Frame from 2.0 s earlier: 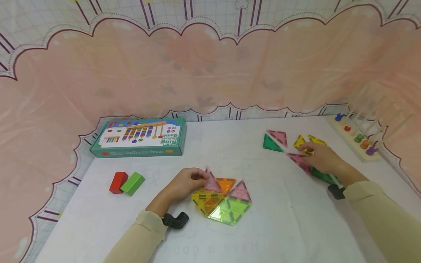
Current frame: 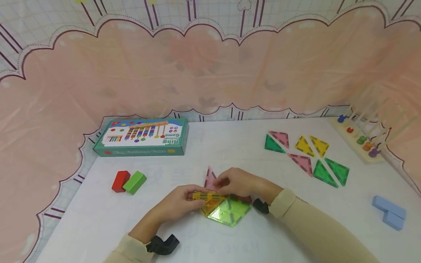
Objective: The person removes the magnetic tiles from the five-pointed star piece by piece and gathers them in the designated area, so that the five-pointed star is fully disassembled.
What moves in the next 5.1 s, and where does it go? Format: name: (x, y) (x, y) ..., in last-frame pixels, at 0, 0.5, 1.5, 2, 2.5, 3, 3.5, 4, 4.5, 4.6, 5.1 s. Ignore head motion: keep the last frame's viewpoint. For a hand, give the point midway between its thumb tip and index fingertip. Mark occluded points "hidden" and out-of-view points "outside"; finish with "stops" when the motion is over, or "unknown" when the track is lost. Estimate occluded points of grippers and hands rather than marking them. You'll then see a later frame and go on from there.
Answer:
pink right-triangle tile: (210, 180) (218, 172) (284, 170) (289, 169) (292, 170) stops
yellow triangle tile: (204, 197) (205, 196) (207, 191) (207, 191) (207, 190) (208, 185) (214, 186) (213, 184) (212, 180) stops
yellow triangle tile: (209, 194) (211, 194) (211, 188) (211, 187) (211, 187) (214, 181) (221, 181) (218, 182) (221, 181) (223, 181) (228, 182)
orange triangle tile: hidden (222, 187) (219, 182) (219, 182) (219, 182) (224, 181) (230, 196) (234, 199) stops
pink equilateral triangle tile: (242, 195) (242, 195) (242, 195) (242, 195) (242, 195) (245, 202) (225, 223) (219, 223) stops
lime green triangle tile: (221, 213) (221, 213) (221, 213) (221, 213) (221, 213) (219, 205) (210, 198) stops
lime green triangle tile: (238, 210) (238, 210) (238, 210) (238, 210) (238, 210) (233, 209) (209, 216) (206, 213) stops
left hand: (203, 198) (204, 197) (202, 189) (202, 189) (202, 189) (205, 177) (207, 170) (206, 178) (204, 178) (202, 178) (200, 180)
right hand: (211, 189) (215, 182) (282, 172) (289, 170) (274, 174) (227, 185) (231, 201) (220, 186) (223, 186) (224, 186) (230, 186)

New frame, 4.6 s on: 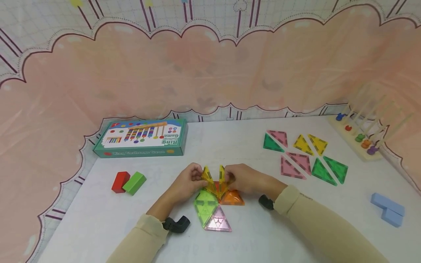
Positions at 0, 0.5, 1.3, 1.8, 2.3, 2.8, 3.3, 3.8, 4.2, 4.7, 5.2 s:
yellow triangle tile: (209, 180) (208, 182) (211, 181) (217, 172) (234, 165) (240, 162) stops
yellow triangle tile: (222, 180) (227, 181) (296, 178) (303, 189) (270, 164) (261, 157) stops
left hand: (201, 178) (199, 180) (203, 179) (211, 168) (228, 158) (236, 159) (237, 161) (233, 160) (218, 168) (210, 188) (208, 191)
right hand: (223, 185) (229, 185) (294, 176) (298, 182) (266, 158) (259, 149) (256, 158) (256, 159) (255, 160) (235, 189) (227, 198)

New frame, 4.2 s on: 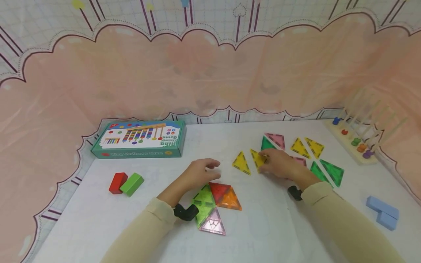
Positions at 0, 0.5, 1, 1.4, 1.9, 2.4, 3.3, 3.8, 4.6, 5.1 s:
orange triangle tile: (230, 200) (230, 200) (228, 201) (228, 201) (263, 193) (271, 186) stops
red triangle tile: (219, 191) (219, 191) (219, 191) (219, 191) (219, 191) (219, 191) (215, 198) (240, 190) (240, 185) (240, 185)
pink equilateral triangle tile: (213, 224) (213, 224) (213, 224) (213, 224) (213, 224) (213, 224) (213, 224) (213, 224) (214, 219) (217, 200)
lime green triangle tile: (205, 196) (205, 196) (205, 196) (205, 196) (205, 196) (205, 196) (201, 199) (200, 199) (200, 194) (193, 191)
lime green triangle tile: (203, 213) (203, 213) (203, 213) (203, 213) (203, 213) (203, 213) (201, 216) (202, 215) (201, 209) (203, 199)
left hand: (216, 170) (207, 190) (206, 193) (206, 193) (206, 192) (206, 192) (199, 200) (199, 199) (201, 206) (197, 192)
right hand: (253, 162) (233, 190) (224, 200) (226, 200) (260, 193) (267, 185) (215, 192) (241, 183) (235, 194) (222, 201)

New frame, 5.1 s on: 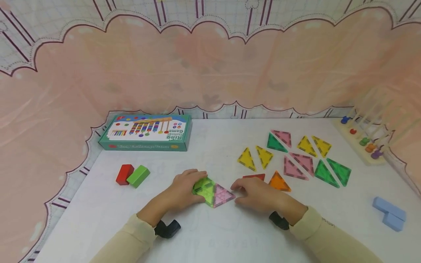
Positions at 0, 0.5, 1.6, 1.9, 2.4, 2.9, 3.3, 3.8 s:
pink equilateral triangle tile: (222, 195) (224, 192) (232, 170) stops
lime green triangle tile: (201, 185) (201, 186) (200, 186) (199, 185) (200, 186) (202, 190) (204, 190) (207, 169)
lime green triangle tile: (209, 194) (211, 192) (209, 194) (209, 194) (214, 190) (216, 193) (213, 194) (230, 194)
left hand: (203, 187) (202, 187) (202, 185) (199, 185) (199, 189) (201, 191) (202, 190) (202, 171)
right hand: (227, 196) (221, 190) (229, 160) (234, 158) (231, 180) (215, 193) (213, 190) (228, 192)

